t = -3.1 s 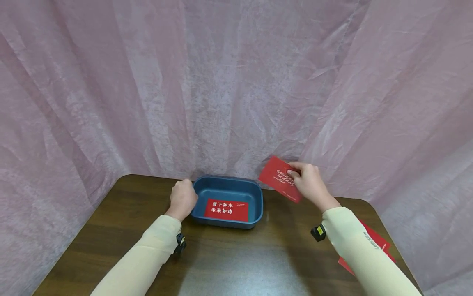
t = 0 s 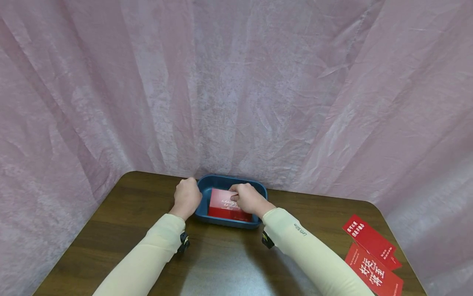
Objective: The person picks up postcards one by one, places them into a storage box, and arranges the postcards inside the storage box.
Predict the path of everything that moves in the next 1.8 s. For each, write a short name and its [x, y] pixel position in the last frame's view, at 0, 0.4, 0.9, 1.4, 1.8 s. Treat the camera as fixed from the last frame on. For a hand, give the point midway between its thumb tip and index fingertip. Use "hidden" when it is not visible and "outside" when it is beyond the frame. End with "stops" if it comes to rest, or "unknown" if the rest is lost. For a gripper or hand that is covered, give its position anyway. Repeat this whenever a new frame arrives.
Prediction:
right hand: [228, 195] [227, 200] [228, 200] [231, 197] [237, 193]

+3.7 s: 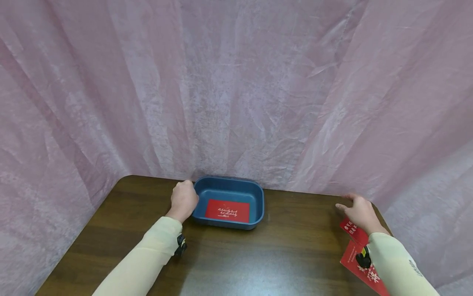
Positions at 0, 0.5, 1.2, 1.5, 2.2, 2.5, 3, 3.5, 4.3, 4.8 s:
red postcard with two lines of white Chinese text: [362, 236] [365, 235] [364, 234] [364, 234] [361, 233] [360, 233] [359, 233] [358, 232] [351, 223] [341, 216]
right hand: [335, 200] [349, 216] [356, 221] [357, 224] [356, 227] [355, 228] [354, 228] [354, 230] [348, 214] [339, 205]

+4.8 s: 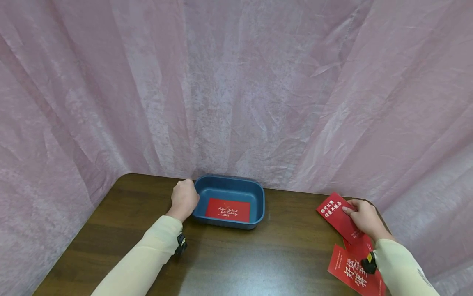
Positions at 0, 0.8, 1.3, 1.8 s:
red postcard with two lines of white Chinese text: [343, 217] [323, 200] [308, 190] [290, 183]
right hand: [340, 205] [319, 187] [305, 178] [286, 170]

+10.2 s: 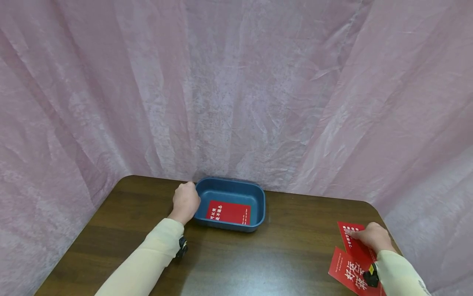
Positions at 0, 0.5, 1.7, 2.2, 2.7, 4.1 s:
red postcard with four lines of white Chinese text: [361, 246] [360, 246] [348, 229] [340, 220] [328, 207] [270, 185]
right hand: [352, 236] [354, 234] [346, 211] [338, 202] [321, 191] [261, 169]

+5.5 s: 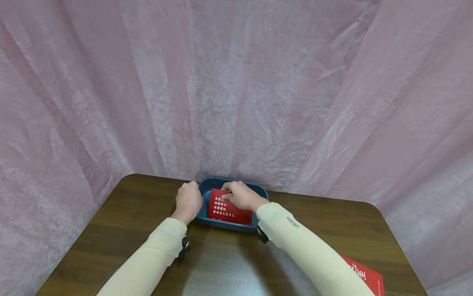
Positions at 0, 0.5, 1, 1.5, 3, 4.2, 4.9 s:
red postcard with four large white Chinese characters: [362, 275] [362, 275] [362, 275] [362, 275] [362, 275] [358, 279] [349, 268]
right hand: [219, 197] [219, 202] [219, 202] [222, 200] [280, 203] [343, 257] [339, 252]

